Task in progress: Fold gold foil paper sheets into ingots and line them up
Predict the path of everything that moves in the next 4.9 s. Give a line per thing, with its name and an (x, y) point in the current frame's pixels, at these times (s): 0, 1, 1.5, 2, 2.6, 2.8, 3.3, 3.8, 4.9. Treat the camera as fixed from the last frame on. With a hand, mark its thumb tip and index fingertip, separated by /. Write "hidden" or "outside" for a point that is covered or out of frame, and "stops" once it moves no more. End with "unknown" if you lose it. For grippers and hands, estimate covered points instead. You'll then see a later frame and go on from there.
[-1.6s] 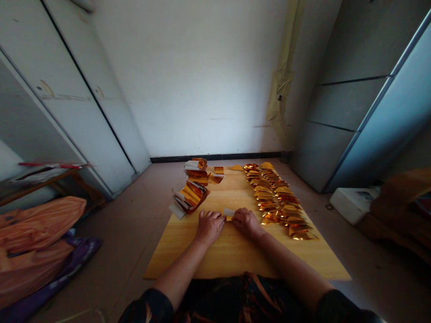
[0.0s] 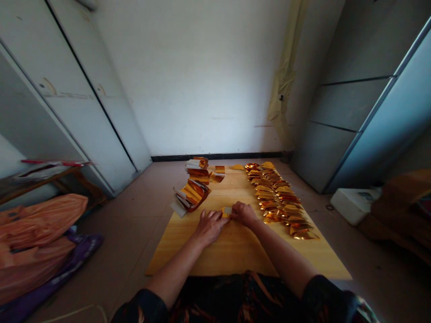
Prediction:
right hand: (232, 215)/(234, 214) (234, 217)/(233, 211) (235, 218)/(232, 219) (235, 226)/(231, 225) (231, 222)/(229, 225) (233, 223)/(227, 223) (230, 221)/(228, 221) (226, 220)/(227, 218) (234, 215)/(228, 213)

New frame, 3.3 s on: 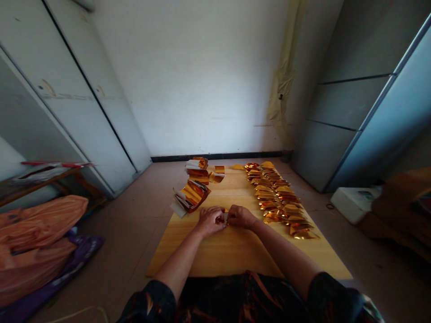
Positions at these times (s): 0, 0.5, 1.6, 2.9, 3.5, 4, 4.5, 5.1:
gold foil sheet folded into an ingot: (225, 217) (224, 216) (226, 214) (227, 213) (229, 212) stops
left hand: (224, 225)/(223, 222) (224, 224)/(224, 220) (227, 219)/(224, 217) (221, 218)/(225, 214) (224, 214)/(224, 213) (218, 211)/(223, 209) stops
right hand: (230, 221)/(228, 221) (226, 220)/(227, 218) (234, 215)/(228, 213) (231, 219)/(231, 220) (234, 214)/(233, 217) (235, 210)/(234, 211) stops

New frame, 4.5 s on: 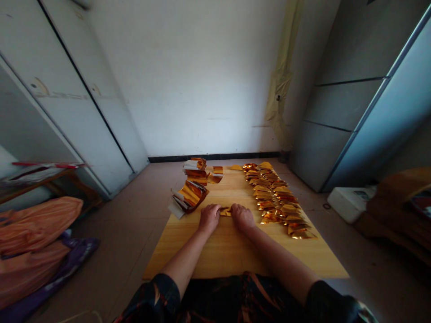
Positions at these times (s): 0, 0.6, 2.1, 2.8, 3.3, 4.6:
left hand: (218, 211)/(222, 208) (218, 211)/(223, 208) (220, 218)/(224, 219) (219, 219)/(223, 219) (219, 218)/(224, 218) (217, 222)/(222, 220)
right hand: (235, 210)/(233, 212) (234, 210)/(233, 210) (230, 211)/(230, 211) (235, 210)/(232, 210) (235, 212)/(232, 210) (222, 212)/(224, 208)

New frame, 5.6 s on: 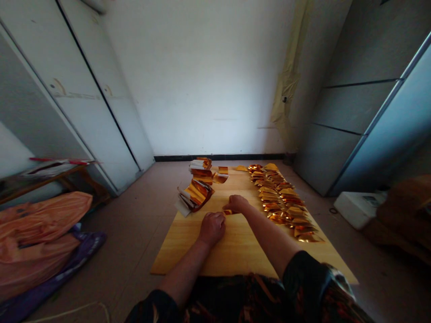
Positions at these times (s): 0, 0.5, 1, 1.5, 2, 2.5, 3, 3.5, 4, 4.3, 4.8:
left hand: (222, 223)/(226, 223) (228, 215)/(231, 213) (230, 213)/(233, 213) (231, 212)/(232, 214) (231, 215)/(232, 212) (229, 212)/(230, 212) (228, 210)/(228, 215) (225, 210)/(227, 210) (223, 209)/(224, 210) stops
right hand: (225, 209)/(230, 206) (234, 209)/(233, 205) (237, 210)/(237, 205) (241, 210)/(240, 208) (244, 210)/(241, 209) (242, 212)/(238, 207) (237, 210)/(238, 209) stops

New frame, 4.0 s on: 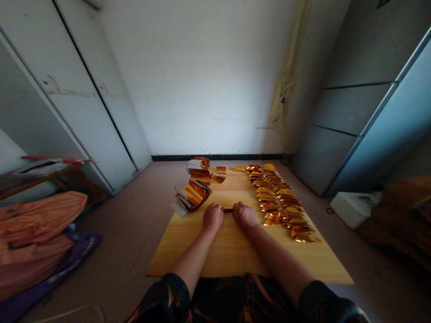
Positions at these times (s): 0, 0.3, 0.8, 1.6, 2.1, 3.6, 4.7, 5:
gold foil sheet folded into an ingot: (228, 209) (228, 209) (228, 209) (229, 207) (229, 206) (226, 207) (228, 202) (231, 200)
left hand: (220, 209)/(222, 210) (220, 209)/(221, 210) (219, 209)/(221, 210) (220, 211)/(221, 209) (222, 209)/(221, 211) (222, 210)/(223, 199) (219, 204)/(220, 199) (222, 201)/(224, 196)
right hand: (236, 209)/(235, 211) (236, 209)/(235, 210) (236, 208)/(235, 210) (237, 209)/(237, 208) (236, 209)/(237, 209) (233, 205)/(231, 209) (236, 204)/(236, 204) (238, 202)/(238, 201)

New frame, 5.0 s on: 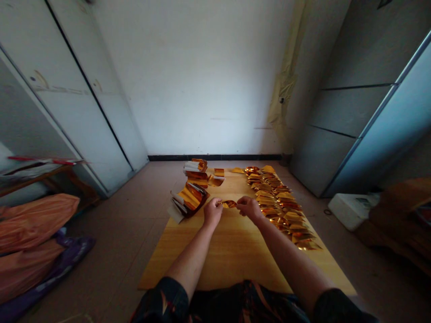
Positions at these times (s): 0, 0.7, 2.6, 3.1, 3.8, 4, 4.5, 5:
gold foil sheet folded into an ingot: (229, 205) (237, 182) (235, 173) stops
pre-folded gold foil piece: (236, 170) (236, 170) hidden (220, 199) (226, 201) stops
left hand: (220, 205)/(222, 200) (225, 198)/(223, 191) (226, 200)/(227, 196) (218, 193)/(218, 195) (222, 195)/(222, 195) (222, 195)/(221, 195) (223, 196)/(222, 195) (225, 197)/(224, 194)
right hand: (237, 206)/(236, 205) (245, 181)/(243, 182) unknown

